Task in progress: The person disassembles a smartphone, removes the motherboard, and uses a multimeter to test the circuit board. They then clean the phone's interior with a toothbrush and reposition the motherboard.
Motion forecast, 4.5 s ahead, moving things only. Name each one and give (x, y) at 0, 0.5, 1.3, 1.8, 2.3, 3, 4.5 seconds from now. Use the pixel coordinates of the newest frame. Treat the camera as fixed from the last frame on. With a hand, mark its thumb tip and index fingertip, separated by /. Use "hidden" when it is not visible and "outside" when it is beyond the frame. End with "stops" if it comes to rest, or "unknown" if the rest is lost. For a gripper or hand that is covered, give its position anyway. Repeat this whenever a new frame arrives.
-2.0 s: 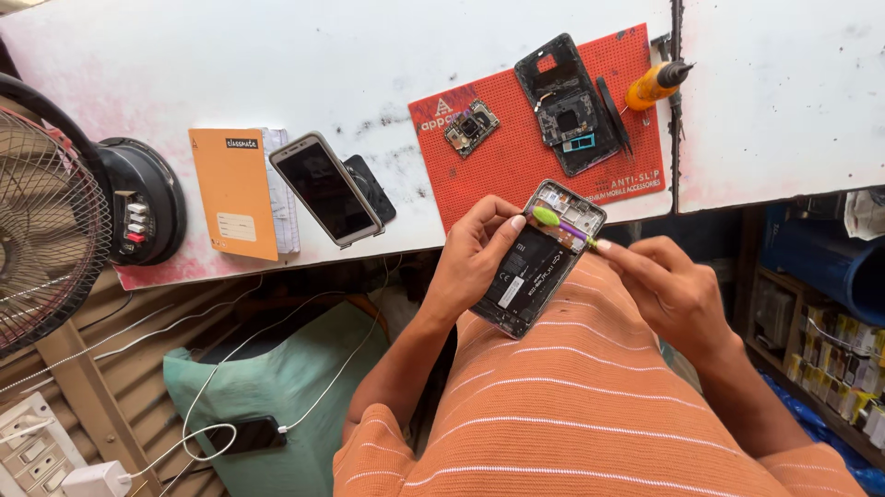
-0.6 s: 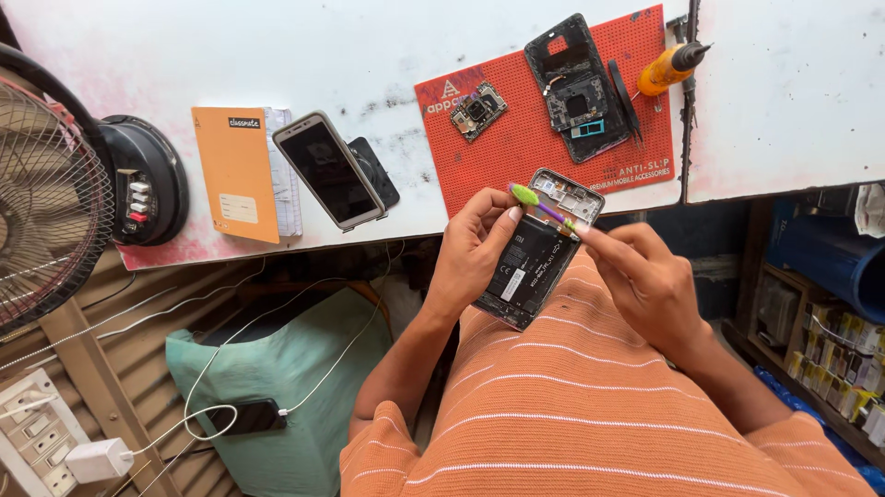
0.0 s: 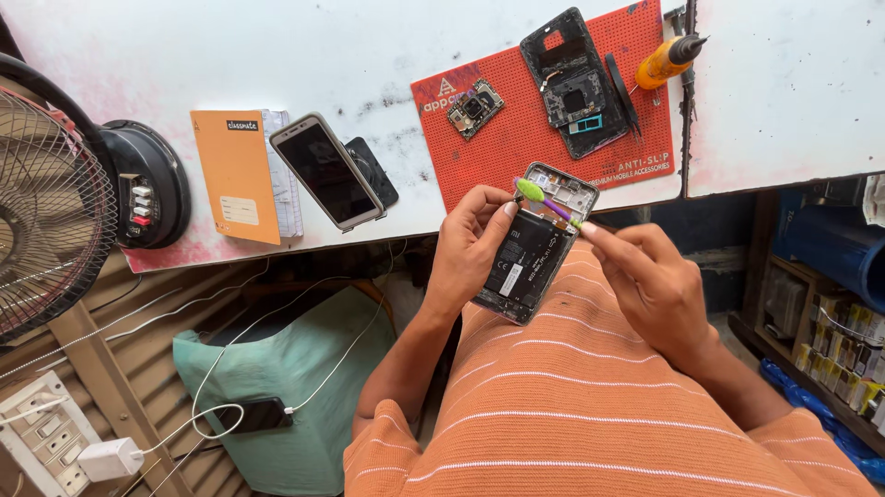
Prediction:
opened smartphone body with battery: (534, 244) (534, 246) (543, 257) (583, 274) hidden hidden hidden
green and purple toothbrush: (575, 222) (582, 233) (730, 186) (734, 143) stops
left hand: (513, 211)/(519, 211) (514, 213)/(519, 212) (514, 227)/(519, 224) (553, 260)/(563, 247) (642, 455)/(736, 480) outside/(803, 462) (600, 434)/(628, 450)
right hand: (594, 260)/(586, 231) (596, 260)/(590, 230) (733, 213)/(741, 189) (619, 291)/(639, 212) outside/(813, 431) (812, 481)/(806, 455) (799, 457)/(729, 457)

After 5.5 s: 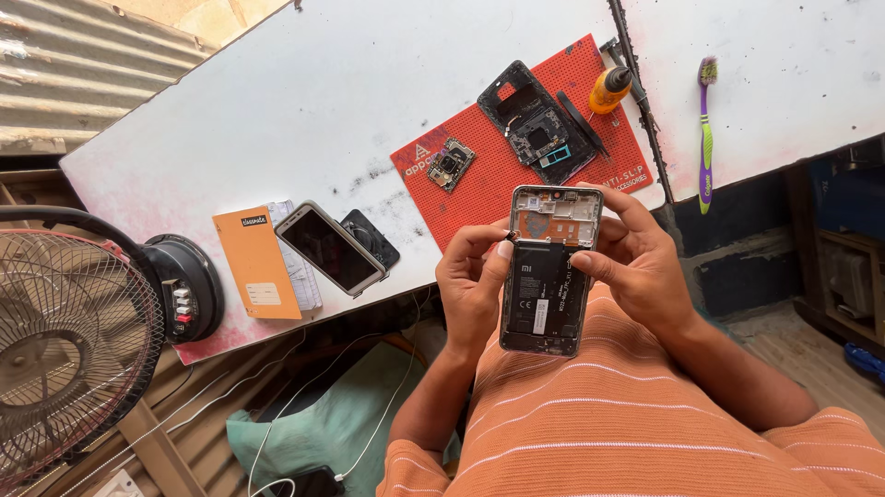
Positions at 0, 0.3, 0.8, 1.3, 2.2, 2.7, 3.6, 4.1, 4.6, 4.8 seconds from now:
opened smartphone body with battery: (549, 269) (546, 269) (548, 265) (552, 160) (540, 141) (535, 148) hidden hidden hidden hidden
small phone motherboard: (449, 164) (449, 164) (449, 164) (449, 164) (470, 201) (465, 201) hidden hidden hidden hidden
left hand: (503, 249)/(505, 238) (500, 249)/(502, 243) (500, 254)/(500, 248) (454, 184)/(428, 166) (474, 225)/(450, 194) (453, 229)/(434, 201) (734, 261)/(751, 249) (772, 238)/(791, 233) (803, 263)/(807, 249) (853, 310)/(855, 298)
right hand: (580, 262)/(585, 191) (596, 255)/(588, 199) (596, 249)/(592, 195) (566, 174)/(579, 122) (552, 171)/(570, 131) (600, 221)/(615, 194) outside unknown

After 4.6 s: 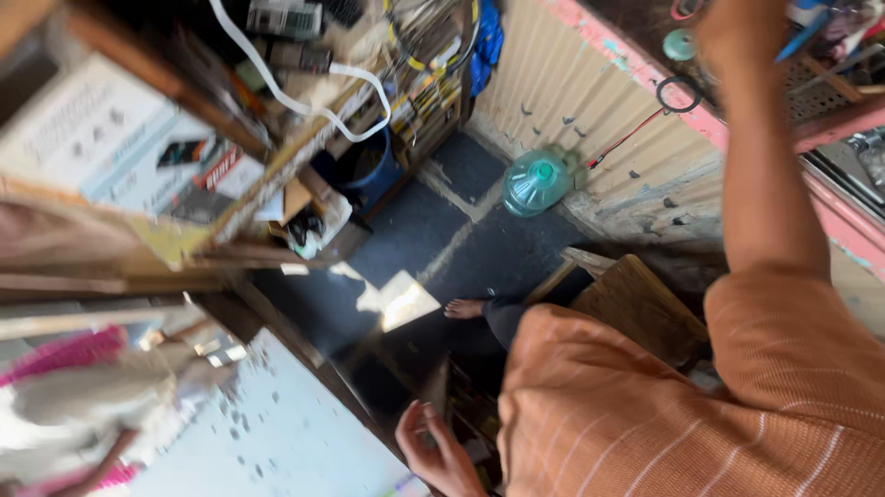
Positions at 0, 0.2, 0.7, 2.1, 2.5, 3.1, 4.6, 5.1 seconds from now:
red multimeter probe: hidden hidden hidden hidden hidden (532, 293) (487, 61) (571, 55)
left hand: (427, 409)/(416, 403) (441, 335)/(434, 328) (662, 100)/(675, 77) (746, 8)/outside (747, 4)/outside (748, 2)/outside (488, 67)/(487, 61) (571, 80)/(585, 46)
right hand: (706, 4)/outside (560, 197)/(554, 181) (677, 197)/(682, 187) (716, 48)/(729, 16) (645, 103)/(656, 102) (538, 280)/(540, 289) (662, 144)/(686, 123) unknown

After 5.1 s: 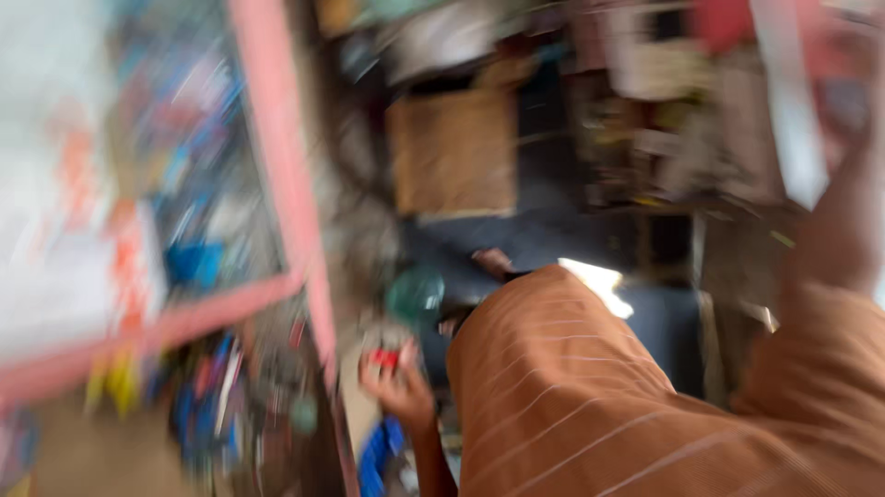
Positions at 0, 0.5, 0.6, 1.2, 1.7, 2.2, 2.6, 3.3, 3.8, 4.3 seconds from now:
small phone motherboard: hidden (597, 185) (456, 264) (333, 321) stops
red multimeter probe: (386, 359) (396, 327) (394, 348) (360, 380) (378, 358) (365, 364) (308, 383) (321, 380) stops
black multimeter probe: hidden (433, 320) (425, 328) (375, 371) (395, 366) (389, 332) (365, 324) stops
left hand: (407, 350)/(372, 346) (423, 319)/(415, 309) (420, 336)/(409, 327) (384, 378)/(369, 366) (398, 381)/(390, 361) (380, 374)/(361, 356) (308, 389)/(306, 375) (327, 365)/(313, 367) stops

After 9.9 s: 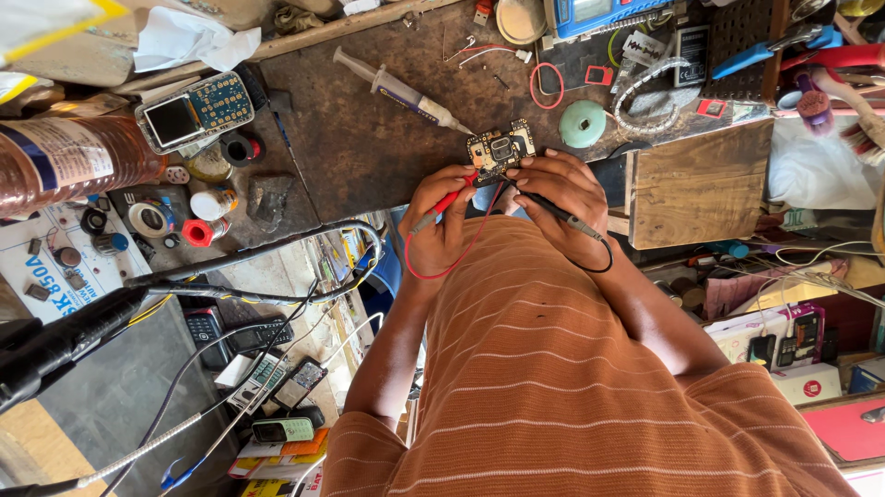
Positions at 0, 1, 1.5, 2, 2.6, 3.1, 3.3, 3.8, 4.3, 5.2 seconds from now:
red multimeter probe: (444, 203) (457, 211) stops
black multimeter probe: (556, 210) (581, 198) stops
left hand: (469, 189)/(460, 180) (482, 197)/(471, 188) (490, 196)/(478, 188) stops
right hand: (514, 197)/(522, 185) (536, 172)/(547, 162) stops

